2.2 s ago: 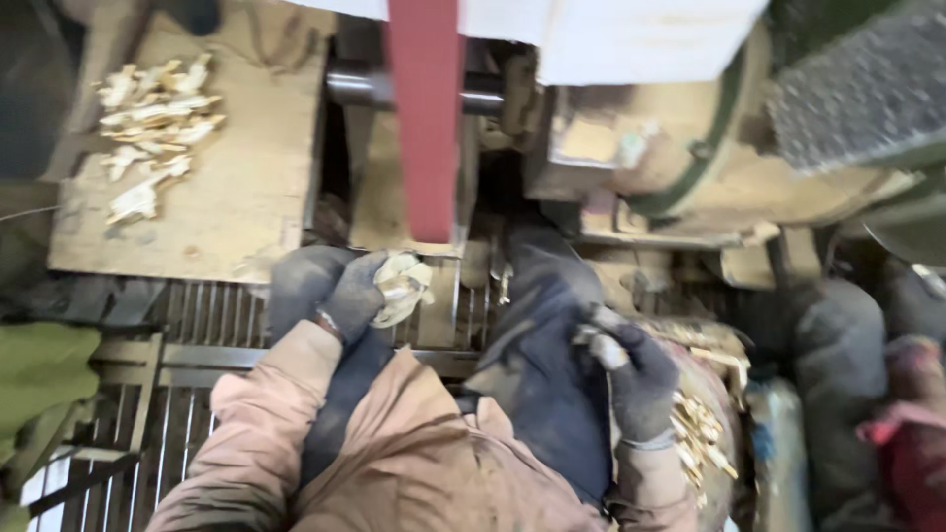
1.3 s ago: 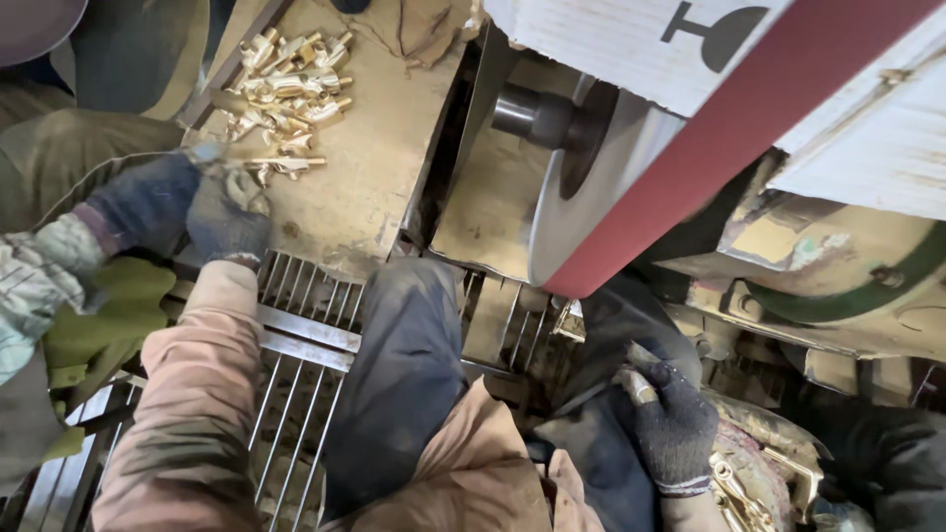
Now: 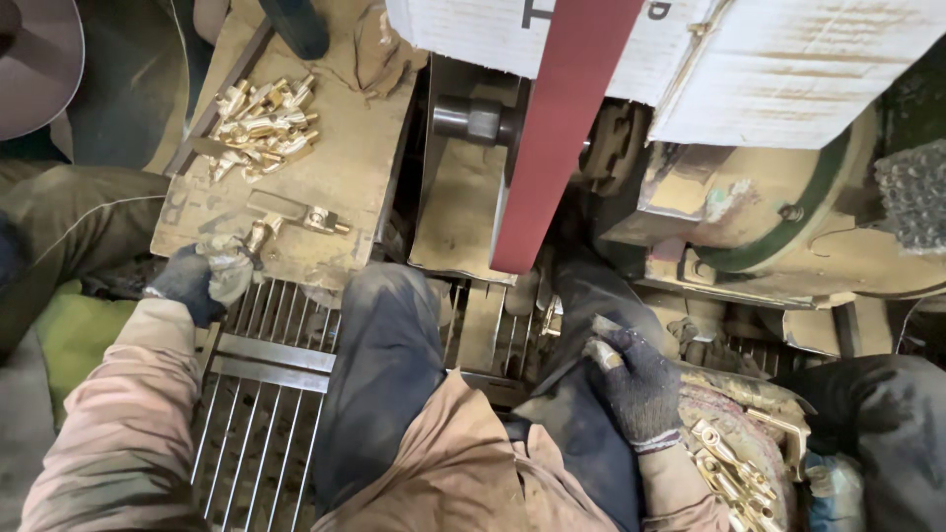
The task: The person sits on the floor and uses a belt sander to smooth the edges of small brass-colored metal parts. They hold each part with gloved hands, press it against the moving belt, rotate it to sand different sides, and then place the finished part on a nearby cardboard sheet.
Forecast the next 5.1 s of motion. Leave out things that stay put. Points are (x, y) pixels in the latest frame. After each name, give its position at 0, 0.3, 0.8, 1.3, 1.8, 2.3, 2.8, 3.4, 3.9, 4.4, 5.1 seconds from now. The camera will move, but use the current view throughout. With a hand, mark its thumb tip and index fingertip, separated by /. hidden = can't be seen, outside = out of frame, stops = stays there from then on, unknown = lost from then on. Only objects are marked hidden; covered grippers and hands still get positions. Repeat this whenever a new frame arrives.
brass tap body: (260, 233) (234, 232) (418, 352) (558, 370) (530, 303) (520, 285) (520, 280) (518, 274) (515, 273) (504, 300) (535, 364)
small beige rag: (228, 267) (210, 278) (347, 397) (454, 364) (483, 320) (482, 316) (488, 319) (485, 333) (484, 329) (459, 342) (365, 354)
left hand: (242, 219)/(245, 218) (208, 223)/(228, 220) (345, 386)/(389, 356) (473, 390)/(470, 326) (507, 326)/(508, 291) (509, 297)/(492, 294) (500, 300)/(512, 289) (510, 314)/(516, 299) (510, 299)/(519, 296) (488, 325)/(499, 314) (334, 315)/(364, 309)
right hand: (596, 347)/(601, 325) (595, 348)/(602, 332) (540, 382)/(531, 325) (582, 382)/(588, 332) (549, 318)/(565, 288) (542, 294)/(561, 264) (532, 275)/(548, 236) (531, 245)/(531, 234) (531, 236)/(523, 245) (546, 269)/(538, 264) (570, 385)/(587, 337)

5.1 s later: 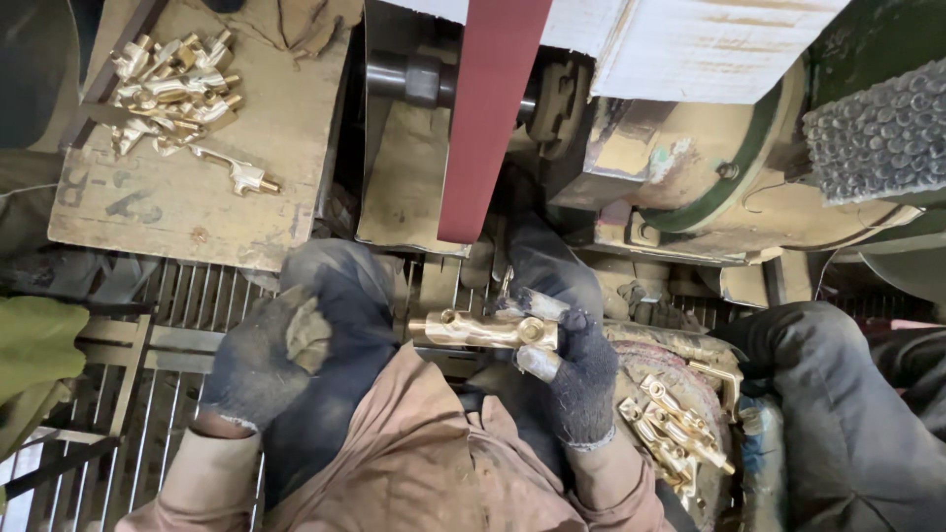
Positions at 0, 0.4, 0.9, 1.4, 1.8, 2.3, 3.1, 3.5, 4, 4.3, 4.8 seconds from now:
brass tap body: (485, 331) (444, 324) (432, 246) (437, 237) (437, 238) (441, 234) (433, 238) (433, 240) (438, 238) (441, 259) (491, 339)
small beige rag: (307, 334) (386, 332) (388, 265) (404, 263) (403, 264) (409, 261) (401, 260) (404, 263) (409, 266) (400, 292) (441, 373)
left hand: (269, 294)/(303, 287) (397, 339)/(417, 284) (409, 231)/(417, 206) (420, 229)/(427, 239) (410, 233)/(421, 226) (424, 206)/(412, 249) (411, 205)/(387, 254) (415, 213)/(414, 248) (421, 226)/(425, 240) (413, 259)/(426, 255) (463, 404)/(474, 349)
right hand: (522, 350)/(537, 301) (497, 357)/(488, 307) (479, 268)/(480, 241) (480, 236)/(469, 238) (480, 235)/(471, 242) (477, 234)/(474, 246) (468, 256)/(463, 249) (476, 255)/(468, 251) (478, 246)/(469, 240) (482, 264)/(476, 254) (542, 332)/(498, 304)

